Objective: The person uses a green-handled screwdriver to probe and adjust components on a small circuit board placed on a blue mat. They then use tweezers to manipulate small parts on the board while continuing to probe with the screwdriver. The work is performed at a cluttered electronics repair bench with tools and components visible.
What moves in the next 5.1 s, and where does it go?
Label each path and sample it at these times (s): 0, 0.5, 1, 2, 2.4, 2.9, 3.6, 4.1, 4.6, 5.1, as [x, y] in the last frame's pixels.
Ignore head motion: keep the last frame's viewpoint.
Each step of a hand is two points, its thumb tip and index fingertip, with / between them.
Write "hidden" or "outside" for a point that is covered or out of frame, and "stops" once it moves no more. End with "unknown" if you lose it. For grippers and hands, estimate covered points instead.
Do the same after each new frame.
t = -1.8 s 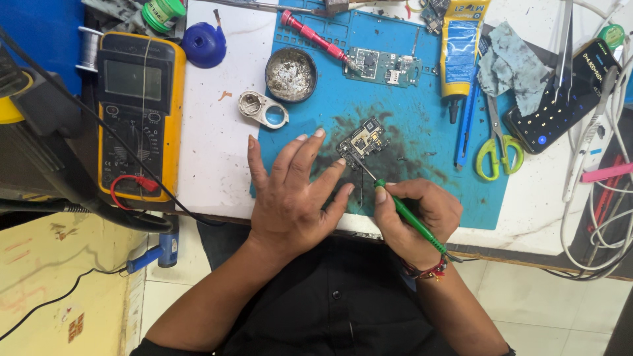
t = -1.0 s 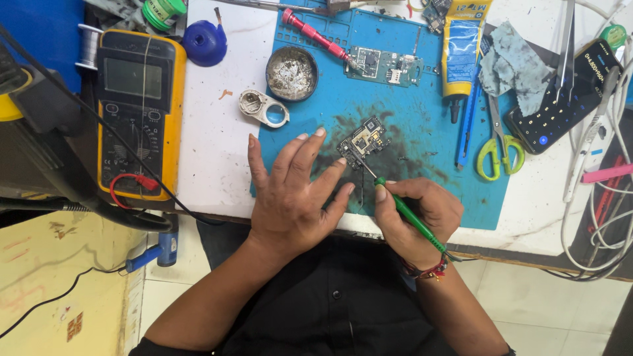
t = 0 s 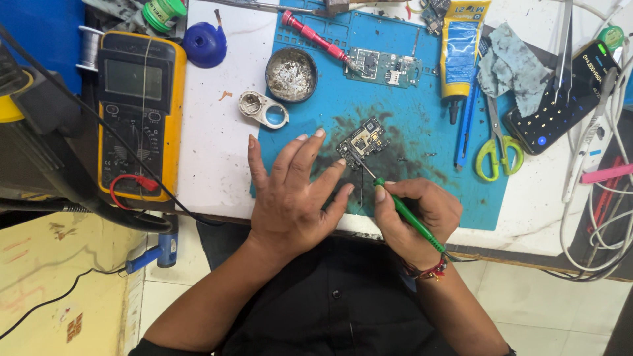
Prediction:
green-handled soldering iron (screwdriver-like tool): [401, 207] [401, 207] [399, 209] [396, 214] [394, 212] [394, 212] [393, 212] [407, 212] [436, 205] [405, 209]
small dark circuit board: [362, 141] [362, 141] [362, 141] [362, 141] [362, 141] [362, 141] [362, 141] [361, 141] [366, 153] [357, 164]
left hand: [349, 190]/[338, 165] [348, 189]/[339, 164] [350, 190]/[339, 165] [349, 190]/[340, 165] [350, 191]/[340, 165] [349, 190]/[339, 165] [350, 191]/[340, 165] [350, 189]/[339, 162] [356, 175]/[351, 141] [351, 189]/[333, 157]
right hand: [382, 186]/[391, 188] [380, 188]/[391, 189] [381, 188]/[391, 189] [379, 200]/[390, 196] [378, 198]/[388, 194] [377, 198]/[388, 194] [375, 197]/[387, 193] [392, 197]/[404, 194] [430, 197]/[436, 185] [387, 195]/[397, 188]

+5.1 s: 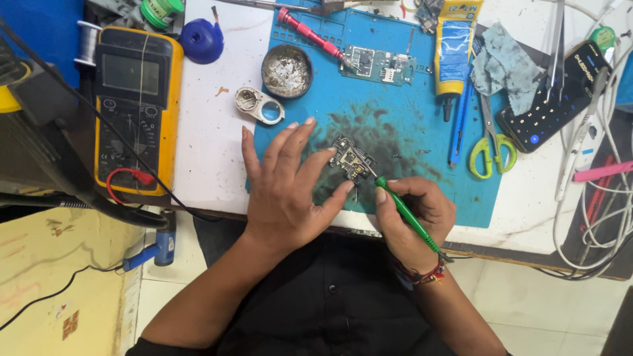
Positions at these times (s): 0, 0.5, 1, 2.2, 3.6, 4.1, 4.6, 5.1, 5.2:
green-handled soldering iron (screwdriver-like tool): [400, 205] [394, 203] [395, 203] [393, 203] [407, 205] [411, 205] [388, 184] [337, 143] [338, 144]
small dark circuit board: [351, 159] [349, 158] [351, 159] [350, 158] [351, 160] [348, 170] [341, 178] [325, 184] [326, 186]
left hand: [346, 185]/[328, 153] [348, 184]/[334, 163] [347, 183]/[334, 163] [345, 183]/[334, 164] [346, 183]/[335, 164] [361, 198]/[329, 149] [337, 201]/[314, 163] [339, 206]/[315, 175] [341, 207]/[316, 177]
right hand: [382, 191]/[392, 184] [378, 190]/[387, 185] [378, 189]/[385, 184] [377, 189]/[385, 185] [393, 190]/[401, 184] [396, 189]/[403, 181] [367, 170]/[375, 160] [316, 128]/[325, 120] [319, 130]/[327, 123]

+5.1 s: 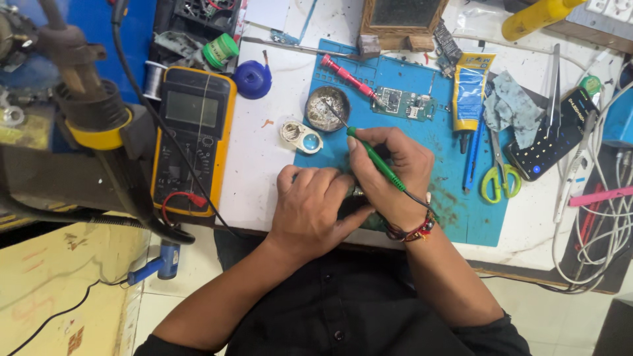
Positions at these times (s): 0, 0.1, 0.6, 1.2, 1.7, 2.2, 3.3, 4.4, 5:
green-handled soldering iron (screwdriver-like tool): [372, 153] [372, 154] [437, 219] [420, 221] [419, 218] [417, 220] [418, 219] [419, 217] [429, 219]
small dark circuit board: [357, 189] [358, 191] [363, 168] [363, 162] stops
left hand: [369, 209]/[349, 181] [371, 210]/[350, 182] [365, 197]/[358, 161] [364, 193]/[368, 174] [365, 194]/[367, 174] [363, 194]/[365, 174] [364, 193]/[366, 173] stops
right hand: [354, 139]/[362, 133] [356, 141]/[363, 136] [424, 205]/[431, 199] [406, 207]/[414, 204] [405, 205]/[412, 202] [404, 205]/[411, 203] [405, 206]/[412, 204] [405, 204]/[413, 202] [417, 206]/[426, 203]

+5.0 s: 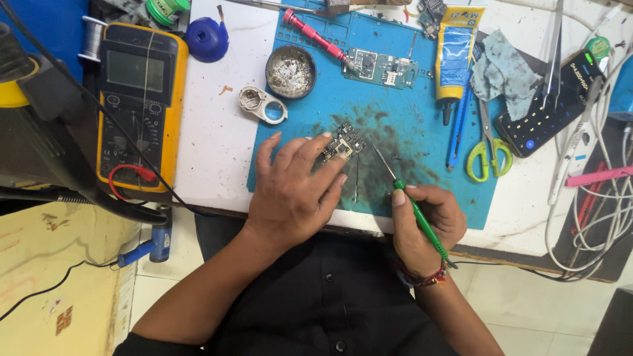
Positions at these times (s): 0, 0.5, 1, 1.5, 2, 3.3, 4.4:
green-handled soldering iron (screwdriver-like tool): [413, 207] [415, 210] [406, 214] [405, 215] [405, 215] [389, 209] [391, 209]
small dark circuit board: [341, 146] [353, 151] [347, 143] [346, 142] [346, 143] [338, 149] [337, 149]
left hand: [342, 180]/[339, 156] [320, 159]/[344, 129] [334, 180]/[343, 162] [336, 179]/[343, 162] [336, 179]/[343, 163] [335, 169]/[327, 134] [335, 168]/[327, 135]
right hand: [402, 193]/[411, 190] [402, 196]/[413, 193] [391, 199]/[399, 198] [390, 198]/[398, 199] [391, 199]/[398, 199] [376, 196]/[387, 194] [376, 194]/[387, 191]

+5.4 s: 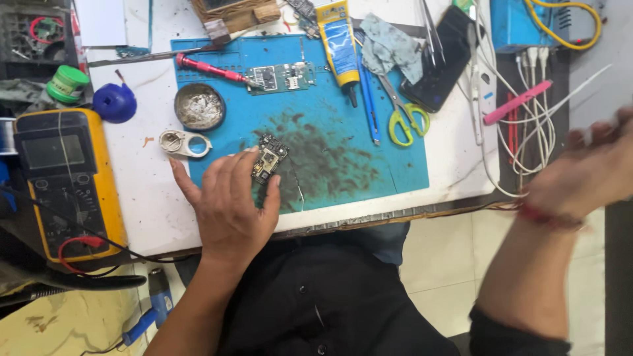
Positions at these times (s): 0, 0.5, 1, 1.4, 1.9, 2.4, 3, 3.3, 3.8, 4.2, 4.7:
green-handled soldering iron (screwdriver-like tool): [540, 72] [616, 28] hidden hidden hidden hidden hidden hidden hidden hidden hidden
small round metal tin: [200, 107] [200, 107] [200, 107] [200, 107] [200, 107] [200, 107] [283, 164] [290, 170] stops
metal tweezers: [431, 25] [431, 25] [431, 25] [431, 25] [431, 25] [400, 88] [357, 174] [343, 188] [337, 182] [338, 184] [343, 181]
left hand: [276, 179]/[254, 151] [278, 179]/[256, 150] [277, 179]/[256, 151] [272, 174]/[252, 144] [282, 173]/[262, 143] [242, 152]/[185, 118] [294, 187]/[255, 145] [299, 191]/[264, 151] stops
right hand: [615, 121]/[610, 124] [628, 31]/[615, 40] [585, 57]/[563, 70] [403, 163]/[398, 170] [447, 67]/[452, 71] [465, 26]/[470, 22] [340, 175]/[347, 159] [322, 180]/[328, 174] [317, 177]/[323, 168] [315, 177]/[321, 167] [326, 179]/[332, 169]

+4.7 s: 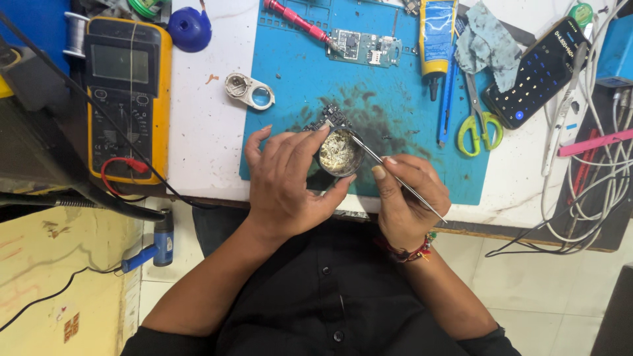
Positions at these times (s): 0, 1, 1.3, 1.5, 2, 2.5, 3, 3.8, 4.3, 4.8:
small round metal tin: [339, 153] [272, 59] stops
metal tweezers: [397, 177] [313, 179] [276, 149] [286, 148] [292, 142] [294, 139] stops
left hand: [347, 179]/[325, 128] [324, 156]/[331, 144] [312, 142]/[309, 132] [324, 142]/[321, 132] [326, 135]/[321, 127] stops
right hand: [377, 170]/[388, 162] [495, 189]/[520, 175] unknown

